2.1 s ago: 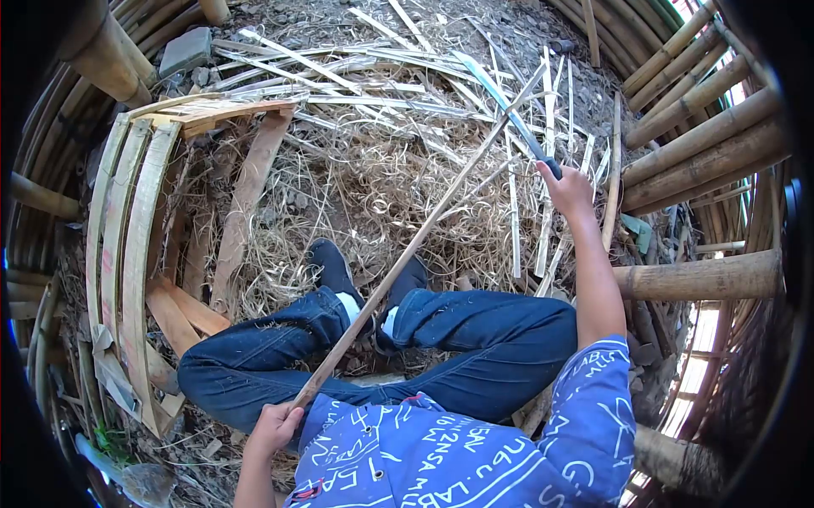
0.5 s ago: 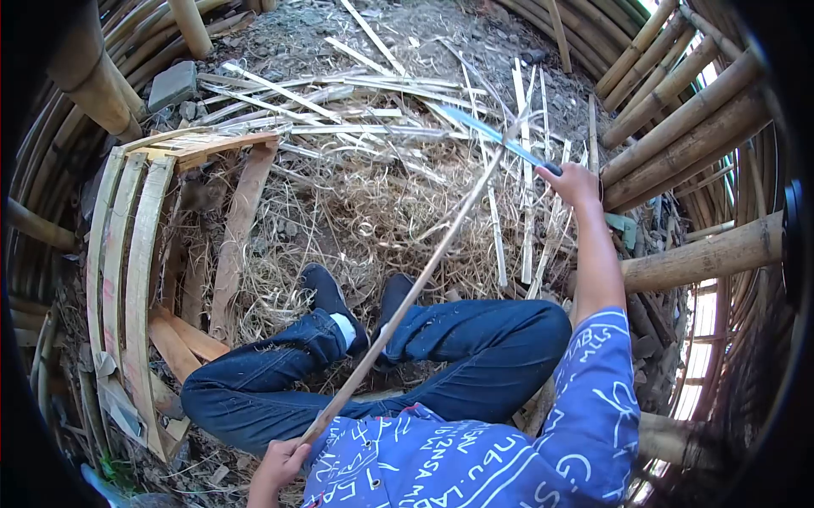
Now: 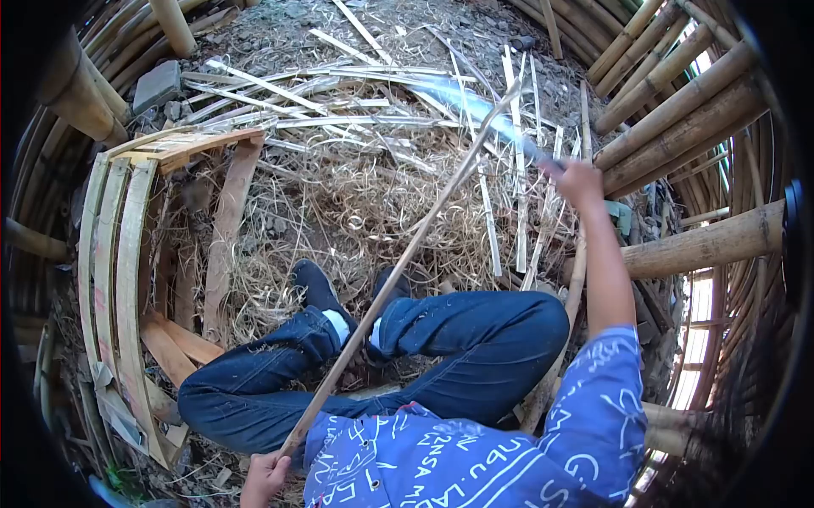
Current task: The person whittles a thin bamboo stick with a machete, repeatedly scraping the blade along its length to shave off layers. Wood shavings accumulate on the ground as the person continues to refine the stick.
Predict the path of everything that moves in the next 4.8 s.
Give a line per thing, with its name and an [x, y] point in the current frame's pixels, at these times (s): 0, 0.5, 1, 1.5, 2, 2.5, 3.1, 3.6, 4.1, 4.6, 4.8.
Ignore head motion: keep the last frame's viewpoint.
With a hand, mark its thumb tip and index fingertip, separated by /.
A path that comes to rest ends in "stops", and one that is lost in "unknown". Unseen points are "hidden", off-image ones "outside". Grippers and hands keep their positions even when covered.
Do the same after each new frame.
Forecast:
long thin bamboo stick: [396, 274] [401, 275] [387, 265] [396, 286] [402, 279] [390, 267] [397, 281] [402, 285] [400, 279] [386, 269] [370, 279]
machete with dark handle: [496, 123] [519, 122] [483, 146] [507, 149] [532, 131] [461, 171] [520, 117] [525, 127] [468, 181] [526, 141] [514, 154]
right hand: [538, 164]/[559, 180] [547, 169]/[564, 190] [524, 193]/[542, 209] [543, 180]/[568, 190] [554, 180]/[560, 208] [504, 209]/[528, 217] [545, 164]/[561, 184] [546, 175]/[556, 198] [524, 209]/[547, 209] [551, 187]/[565, 205] [523, 197]/[537, 221]

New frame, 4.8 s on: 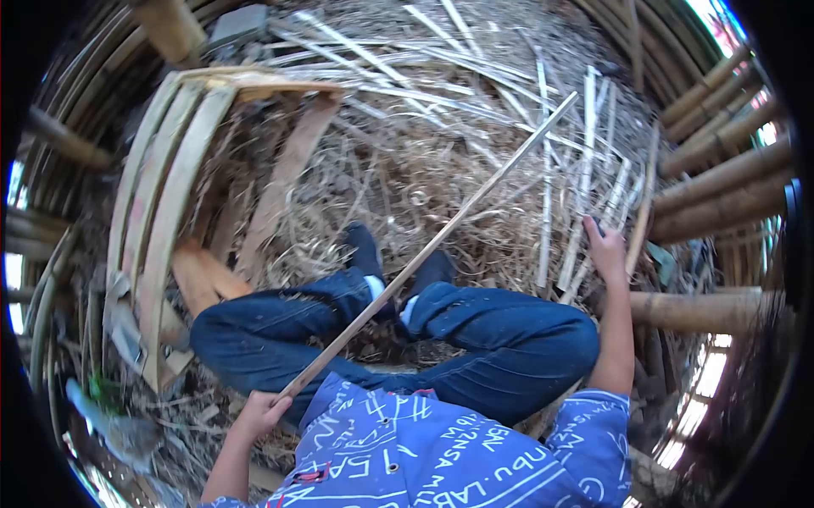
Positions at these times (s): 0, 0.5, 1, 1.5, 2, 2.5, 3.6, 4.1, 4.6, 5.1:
long thin bamboo stick: [422, 255] [335, 229] [346, 223] [365, 229] [372, 235] [390, 231] [391, 258] [389, 249] [393, 251] [385, 238]
machete with dark handle: [588, 171] [576, 161] [419, 218] [338, 281] [326, 280] [320, 296] [357, 248] [334, 261] [431, 163] [387, 202]
left hand: [288, 397]/[278, 412] [296, 342]/[291, 358] [300, 332]/[295, 342] [324, 339]/[305, 349] [343, 358]/[321, 353] [344, 368]/[331, 355] [324, 385]/[313, 381] [325, 374]/[313, 376] [314, 394]/[307, 396] [309, 379]/[297, 381]
right hand: [587, 215]/[593, 242] [601, 222]/[594, 255] [462, 294]/[463, 314] [375, 326]/[392, 340] [371, 335]/[393, 335] [378, 340]/[409, 328] [402, 293]/[428, 298] [389, 303]/[419, 303] [446, 200]/[462, 218] [412, 250]/[426, 263]

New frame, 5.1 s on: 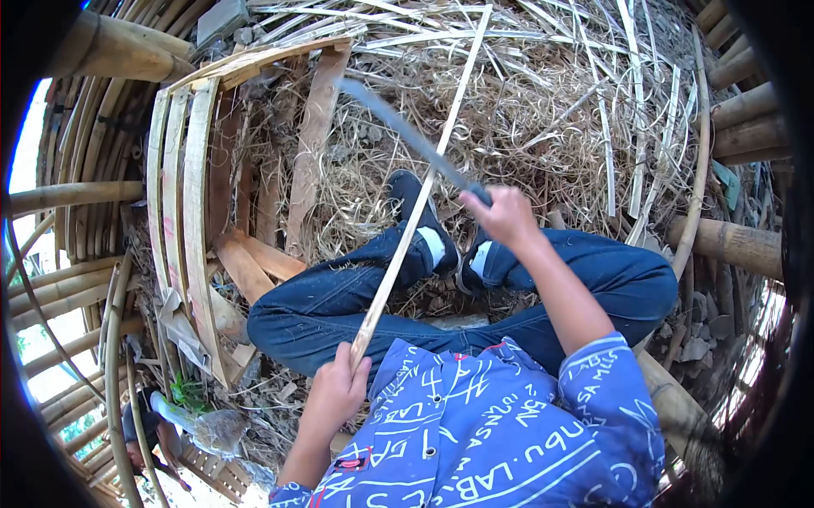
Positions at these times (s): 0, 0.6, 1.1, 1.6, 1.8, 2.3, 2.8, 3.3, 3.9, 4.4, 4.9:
long thin bamboo stick: [427, 187] [425, 195] [415, 194] [422, 192] [418, 195] [417, 196] [413, 198] [415, 196] [418, 203] stops
machete with dark handle: [422, 145] [379, 207] [398, 172] [376, 200] [372, 203] [372, 203] [371, 231] [377, 223] [397, 184] [395, 171] [402, 166]
right hand: [460, 195]/[480, 206] [439, 249]/[467, 246] [445, 227]/[474, 228] [432, 233]/[470, 229] [430, 246]/[467, 237] [427, 252]/[463, 242] [429, 269]/[466, 255] [439, 256]/[473, 245] [447, 224]/[479, 219] [448, 207]/[482, 203] [457, 204]/[490, 201]

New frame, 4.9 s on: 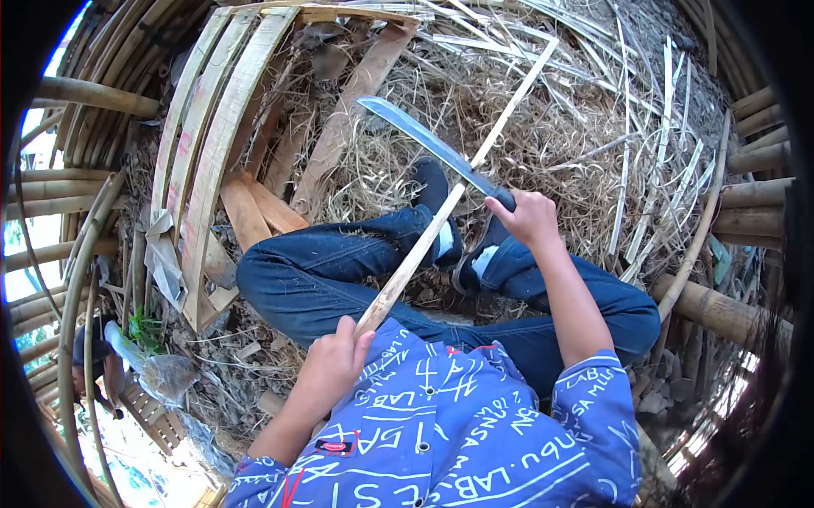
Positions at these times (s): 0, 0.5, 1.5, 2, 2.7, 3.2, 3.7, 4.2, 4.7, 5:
long thin bamboo stick: [459, 189] [456, 190] [461, 180] [463, 187] [462, 199] [453, 206] [450, 220] [428, 241] [420, 222] [375, 188]
machete with dark handle: [443, 151] [446, 154] [419, 186] [431, 187] [467, 133] [481, 109] [511, 100] [507, 117] [593, 94] [521, 100]
left hand: [369, 333]/[350, 335] [364, 334]/[347, 338] [357, 349]/[341, 352] [355, 360]/[341, 360] [357, 369]/[341, 369] [339, 381]/[325, 379] [330, 382]/[316, 380] [304, 387]/[291, 383] [302, 382]/[289, 380] [311, 324]/[302, 330]
right hand: [485, 200]/[513, 207] [482, 209]/[508, 217] [475, 228]/[505, 229] [484, 221]/[514, 222] [509, 176]/[533, 185] [526, 142]/[550, 156] [533, 140]/[552, 158] [539, 150]/[566, 164] [612, 153]/[620, 176] [552, 180]/[563, 201]

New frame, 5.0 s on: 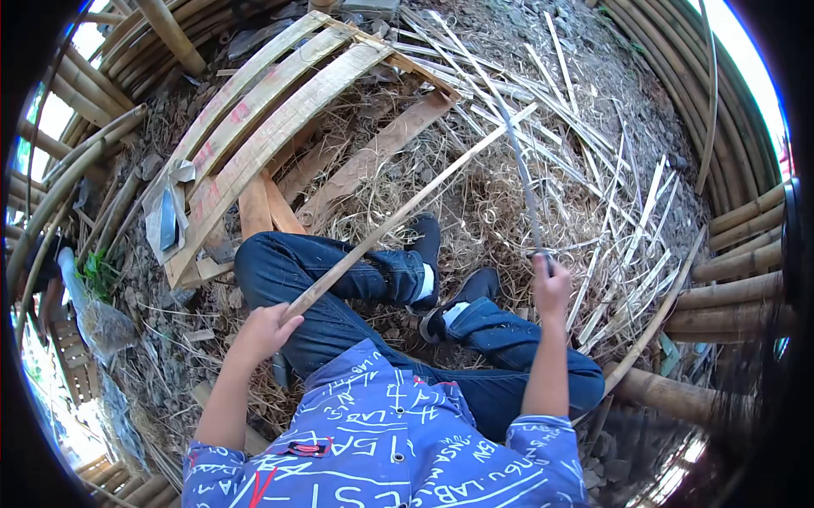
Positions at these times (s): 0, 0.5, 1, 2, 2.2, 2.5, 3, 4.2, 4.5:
long thin bamboo stick: [394, 220] [410, 215] [419, 216] [423, 251] [428, 238] [427, 237] [425, 231] [389, 281] [408, 246]
machete with dark handle: [527, 185] [374, 245] [335, 243] [489, 176] [487, 175] [485, 162] [457, 178] [545, 175] [569, 187]
left hand: [300, 318]/[287, 321] [325, 308]/[315, 311] [340, 307]/[326, 314] [340, 344]/[324, 349] [339, 343]/[324, 349] [329, 350]/[316, 358] [322, 350]/[311, 359] [225, 394]/[222, 395] [267, 371]/[263, 377]
right hand: [534, 252]/[537, 273] [407, 311]/[419, 324] [378, 302]/[398, 310] [501, 215]/[510, 237] [500, 212]/[510, 232] [497, 201]/[508, 220] [477, 221]/[492, 235] [547, 202]/[555, 227] [570, 215]/[571, 241]

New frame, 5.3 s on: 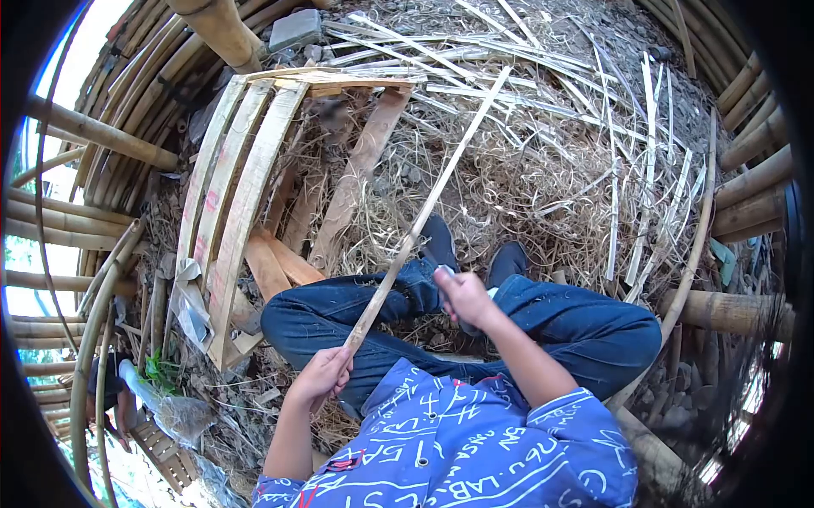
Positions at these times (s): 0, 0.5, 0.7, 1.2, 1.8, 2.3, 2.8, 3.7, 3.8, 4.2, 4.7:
long thin bamboo stick: [415, 232] [423, 222] [424, 219] [425, 219] [426, 223] [432, 221] [429, 226] [435, 236] stops
machete with dark handle: [413, 244] [358, 284] [354, 287] [351, 272] [391, 232] [427, 207] [428, 188] [406, 228] [425, 197] [449, 174] [457, 163]
left hand: [346, 344]/[352, 365] [369, 342]/[359, 353] [368, 340]/[360, 347] [366, 338]/[359, 347] [368, 343]/[365, 351] [370, 348]/[366, 355] [365, 366]/[360, 372] [360, 381]/[356, 390] [358, 387]/[354, 396] [359, 388]/[356, 396] [351, 394]/[352, 402]
right hand: [436, 267]/[446, 299] [410, 325]/[430, 330] [407, 327]/[432, 329] [407, 310]/[436, 310] [445, 269]/[473, 269] [461, 258]/[479, 265] [467, 223]/[492, 227] [459, 254]/[482, 252] [471, 232]/[492, 236] [481, 218]/[502, 226] [485, 206]/[506, 214]

